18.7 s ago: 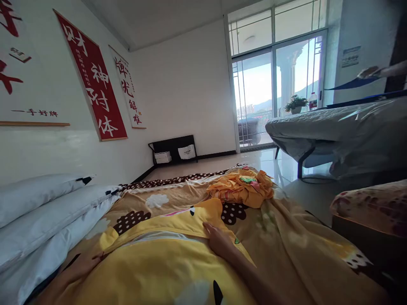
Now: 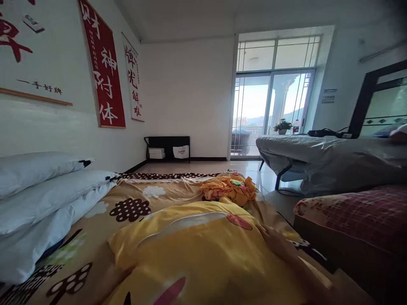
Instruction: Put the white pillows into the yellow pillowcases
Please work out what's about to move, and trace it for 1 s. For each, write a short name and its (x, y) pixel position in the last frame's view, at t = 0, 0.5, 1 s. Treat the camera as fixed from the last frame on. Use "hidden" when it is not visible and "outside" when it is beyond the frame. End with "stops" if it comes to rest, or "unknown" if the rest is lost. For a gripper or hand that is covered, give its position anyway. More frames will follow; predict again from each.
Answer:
pillow in yellow cartoon pillowcase: (191, 258) (166, 264) (168, 262)

